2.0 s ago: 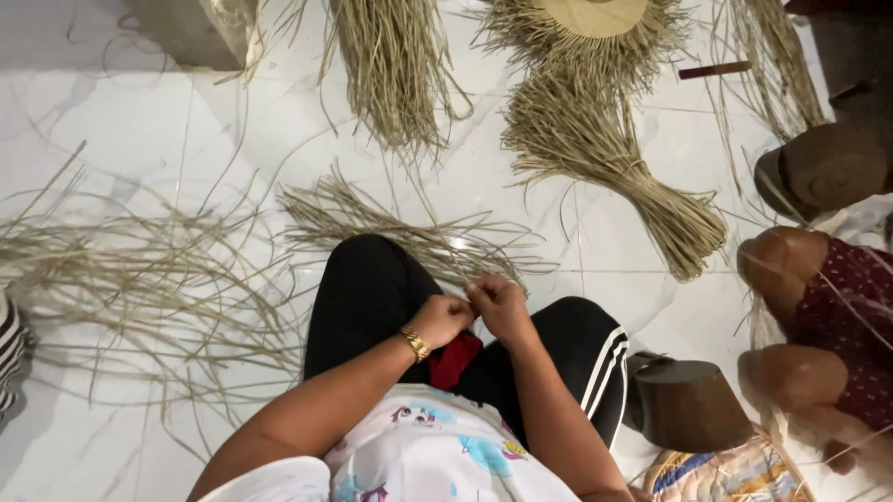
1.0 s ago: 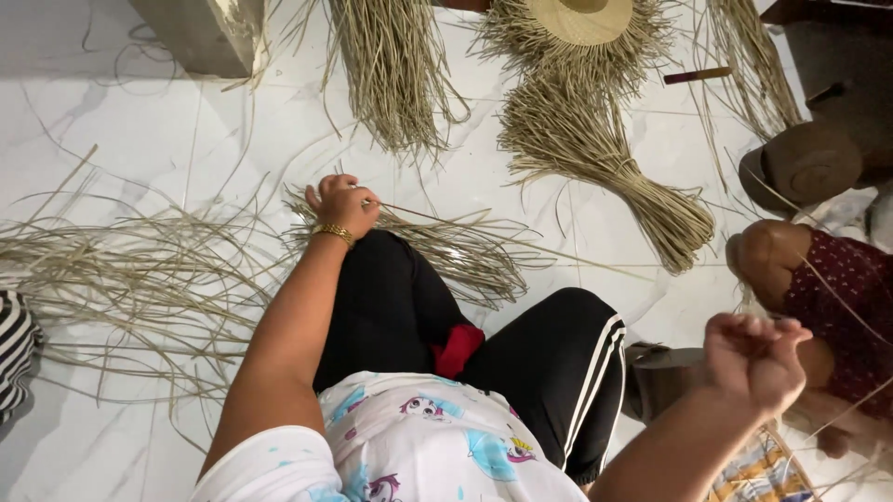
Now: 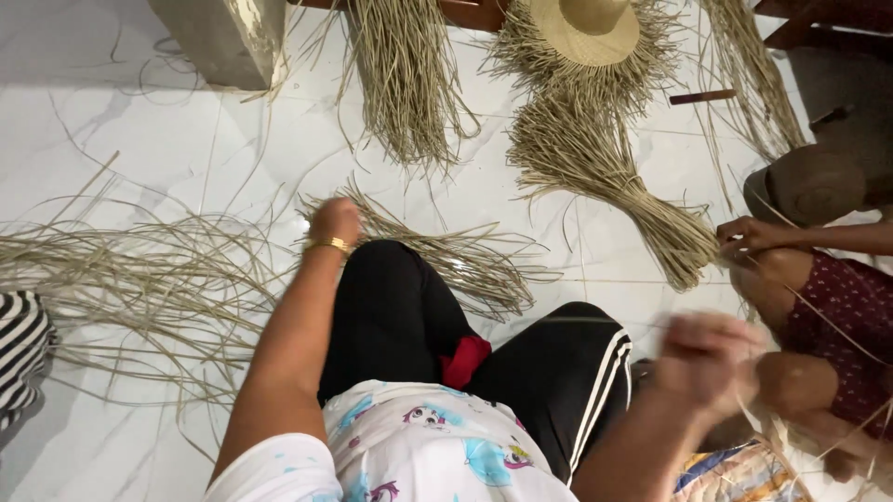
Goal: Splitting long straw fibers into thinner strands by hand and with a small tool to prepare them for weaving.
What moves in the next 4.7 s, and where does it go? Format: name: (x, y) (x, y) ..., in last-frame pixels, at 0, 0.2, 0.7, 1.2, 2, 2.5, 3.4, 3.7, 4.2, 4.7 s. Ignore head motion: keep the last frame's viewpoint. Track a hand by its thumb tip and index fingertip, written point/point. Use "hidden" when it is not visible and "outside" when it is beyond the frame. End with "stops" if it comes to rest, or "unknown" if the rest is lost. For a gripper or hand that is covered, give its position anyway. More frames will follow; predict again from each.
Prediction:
long straw fiber: (558, 319) (590, 299) (505, 279) (448, 272) (460, 275) (443, 262) (442, 253) hidden hidden hidden
left hand: (362, 215)/(363, 220) (419, 242)/(414, 244) (505, 269)/(507, 272) (353, 191)/(341, 190) (306, 186)/(305, 189) (278, 187)/(277, 187) (375, 190)/(375, 187) (407, 196)/(418, 171) (412, 163)/(410, 161) (435, 173)/(432, 172)
right hand: (701, 329)/(705, 331) (732, 293)/(725, 280) (509, 291)/(504, 287) (561, 343)/(552, 344) (600, 350)/(596, 349) (606, 325)/(599, 334) (523, 300)/(524, 290) (519, 292)/(522, 289) (520, 287)/(523, 290) (523, 286)/(524, 291)

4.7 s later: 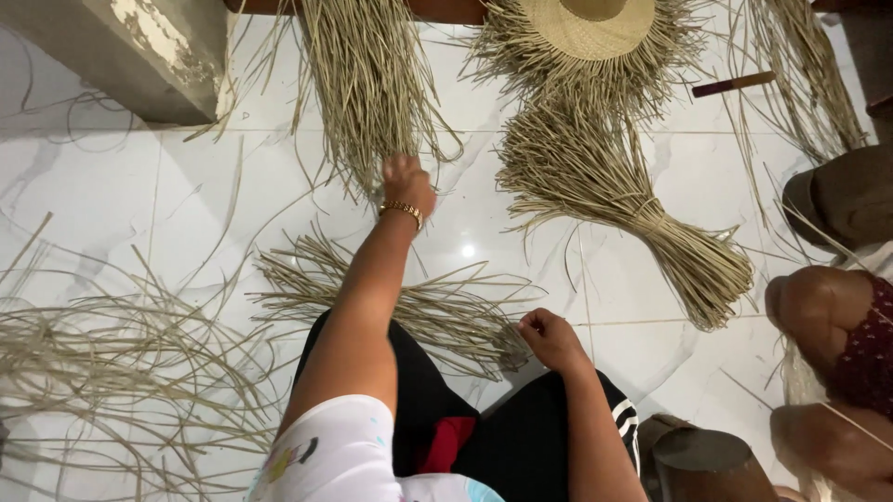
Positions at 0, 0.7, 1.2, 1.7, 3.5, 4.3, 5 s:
long straw fiber: hidden (538, 375) (591, 375) (587, 397) hidden hidden hidden
left hand: (425, 190)/(423, 188) (528, 373)/(528, 374) (510, 295)/(510, 298) (393, 268)/(396, 268) (106, 357)/(109, 378) unknown
right hand: (523, 327)/(524, 330) (539, 385)/(539, 388) (689, 493)/outside outside (582, 355)/(584, 347) (569, 358)/(570, 354) (523, 369)/(525, 364)

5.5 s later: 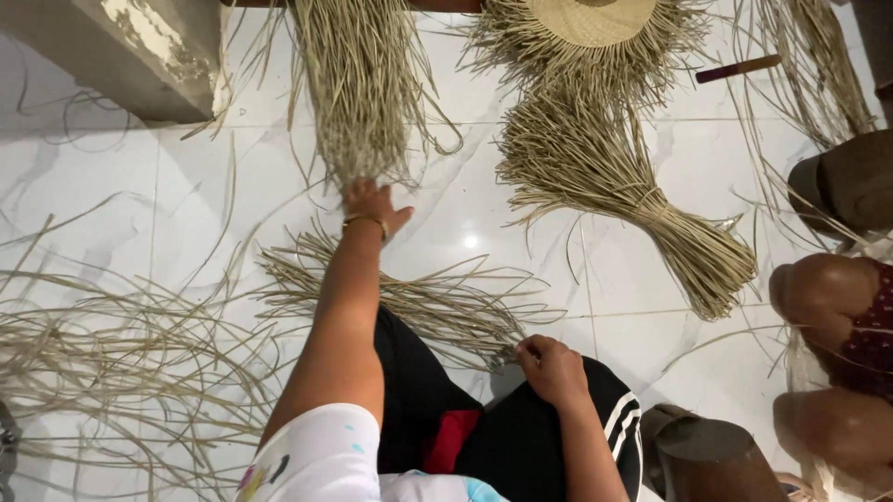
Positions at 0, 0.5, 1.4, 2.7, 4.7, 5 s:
large loose bundle of straw: (363, 84) (378, 85) (347, 93) stops
long straw fiber: hidden hidden hidden (408, 231) (494, 365) (458, 369)
left hand: (412, 209)/(387, 189) (437, 164)/(443, 146) (384, 205)/(381, 201) (382, 206)/(390, 210) (462, 363)/(463, 363) (449, 369)/(441, 371)
right hand: (522, 351)/(523, 351) (522, 353)/(523, 354) (516, 349)/(520, 350) (514, 353)/(516, 354) (532, 348)/(529, 326) (470, 378)/(460, 362)

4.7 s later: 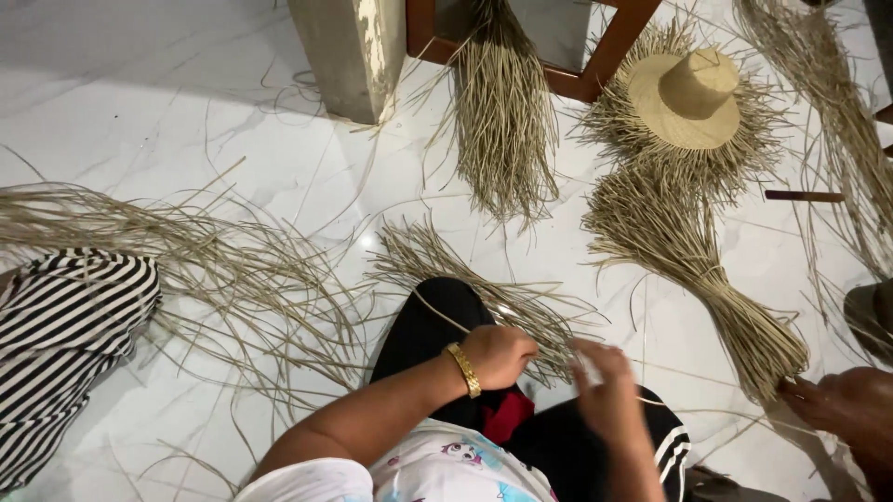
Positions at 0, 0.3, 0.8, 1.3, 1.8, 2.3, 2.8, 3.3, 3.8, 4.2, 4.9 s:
long straw fiber: (551, 364) (524, 353) (557, 355) (608, 391) (575, 327) (567, 325) (609, 345) (596, 328) (581, 334) (502, 316) (551, 318)
left hand: (528, 350)/(527, 353) (517, 351)/(509, 351) (532, 376)/(501, 380) (462, 391)/(427, 380) (549, 331)/(549, 335) (523, 275)/(524, 276) (433, 220)/(434, 216) (539, 258)/(561, 257) (571, 309)/(571, 307) (418, 209)/(422, 209) (326, 107)/(336, 103)
right hand: (585, 362)/(587, 342) (532, 363)/(527, 348) (601, 343)/(601, 338) (775, 397)/(777, 402) (592, 343)/(587, 331) (592, 359)/(587, 361) (749, 369)/(736, 377) (612, 341)/(599, 349) (591, 344)/(582, 354) (569, 404)/(567, 415) (763, 414)/(764, 418)

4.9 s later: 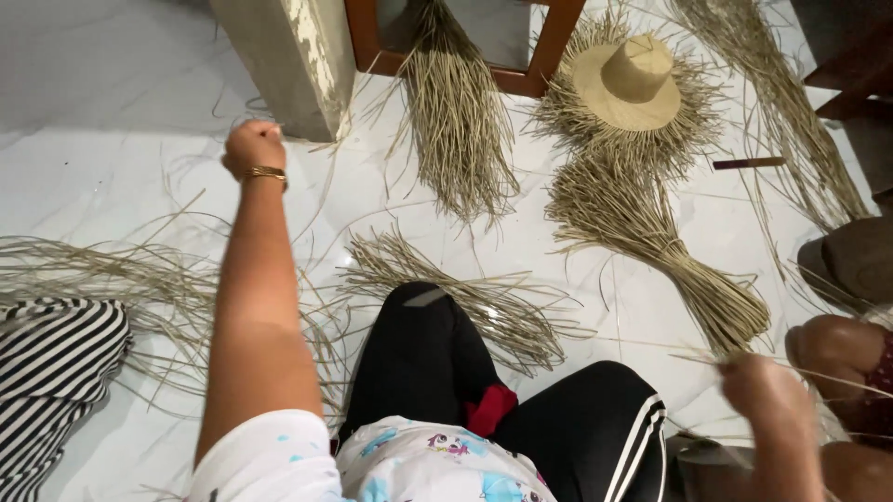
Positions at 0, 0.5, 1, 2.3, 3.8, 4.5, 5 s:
long straw fiber: (516, 314) (533, 291) (524, 305) (527, 305) (523, 291) (469, 283) (475, 287)
left hand: (271, 135)/(280, 131) (465, 247)/(467, 228) (519, 305)/(484, 319) (489, 319)/(463, 345) (519, 289)/(524, 290) (369, 205)/(350, 207) (358, 211)/(346, 208)
right hand: (722, 377)/(724, 381) (579, 320)/(574, 316) (530, 299)/(530, 297) (577, 295)/(568, 288) (525, 309)/(519, 306) (583, 351)/(580, 351) (598, 340)/(596, 350)

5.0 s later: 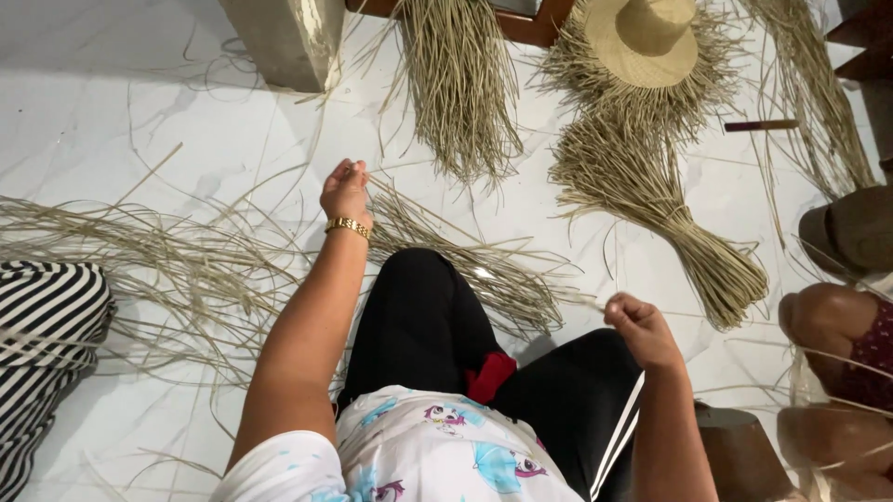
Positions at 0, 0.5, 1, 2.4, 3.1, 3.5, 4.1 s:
small bundle of split straw: (460, 258) (460, 258) (460, 258) (522, 308) (628, 228) (646, 264) (611, 235)
left hand: (357, 163)/(343, 159) (340, 176)/(330, 176) (354, 183)/(318, 181) (485, 300)/(476, 296) (571, 240)/(606, 204) (520, 267)/(511, 269) (534, 260)/(531, 274)
right hand: (607, 307)/(604, 317) (581, 304)/(586, 297) (572, 303)/(578, 293) (579, 296)/(577, 295) (567, 259)/(566, 254) (595, 260)/(588, 258) (553, 257)/(547, 258)

